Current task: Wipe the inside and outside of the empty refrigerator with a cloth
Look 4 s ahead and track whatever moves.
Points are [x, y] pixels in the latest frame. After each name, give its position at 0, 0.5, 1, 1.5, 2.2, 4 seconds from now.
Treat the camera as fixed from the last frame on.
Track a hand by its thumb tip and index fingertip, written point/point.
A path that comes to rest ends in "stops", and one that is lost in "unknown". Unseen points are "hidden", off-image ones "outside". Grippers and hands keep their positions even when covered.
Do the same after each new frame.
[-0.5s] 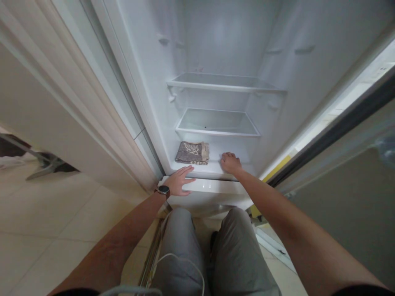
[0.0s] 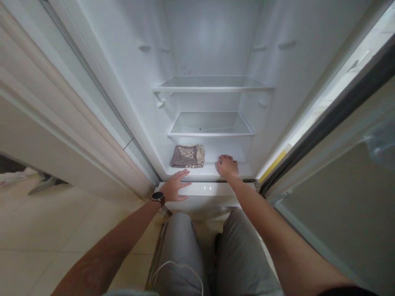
brown patterned cloth: [188, 156] [189, 156] [188, 157] [188, 164] [188, 156] hidden
left hand: [187, 194]/[192, 184] [192, 152]/[192, 146] [197, 156]/[194, 150] [197, 163]/[195, 156] [196, 153]/[195, 148] unknown

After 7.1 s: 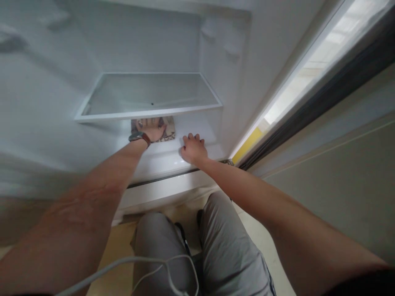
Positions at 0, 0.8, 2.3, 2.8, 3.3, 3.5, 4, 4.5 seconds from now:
brown patterned cloth: [154, 129] [157, 143] hidden [162, 116] [167, 127] [170, 132] [173, 141] [174, 137]
left hand: [165, 125]/[158, 119] [171, 141]/[163, 132] unknown
right hand: [185, 147]/[184, 142] [186, 144]/[185, 140] [170, 172]/[157, 181] [170, 171]/[157, 179] [168, 173]/[158, 177] [168, 176]/[161, 178] stops

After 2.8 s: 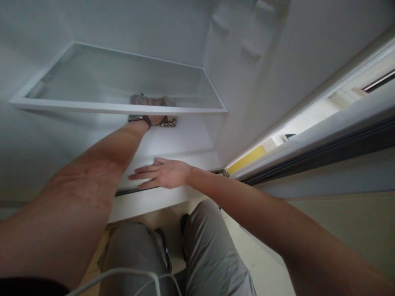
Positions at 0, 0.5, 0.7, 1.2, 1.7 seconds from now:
brown patterned cloth: [153, 111] [157, 125] [161, 132] [164, 142] [165, 138]
left hand: [167, 110]/[161, 104] [173, 122]/[164, 114] [175, 131]/[168, 120] [181, 141]/[172, 128] [179, 142]/[171, 134]

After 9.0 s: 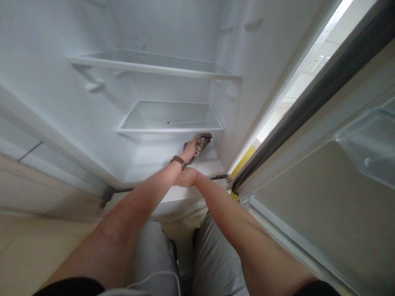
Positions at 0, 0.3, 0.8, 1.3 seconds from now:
brown patterned cloth: [183, 141] [171, 134] [153, 132] [193, 136]

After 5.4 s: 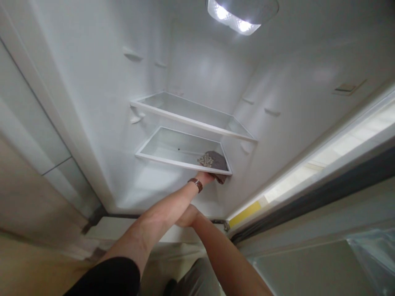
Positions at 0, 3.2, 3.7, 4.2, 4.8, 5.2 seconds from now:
brown patterned cloth: [214, 164] [179, 202] [177, 199] [179, 201] [196, 206] [194, 206]
left hand: [208, 152]/[213, 151] [175, 203]/[174, 200] [173, 198]/[173, 195] [179, 200]/[179, 192] [192, 198]/[192, 194] [154, 189]/[157, 181]

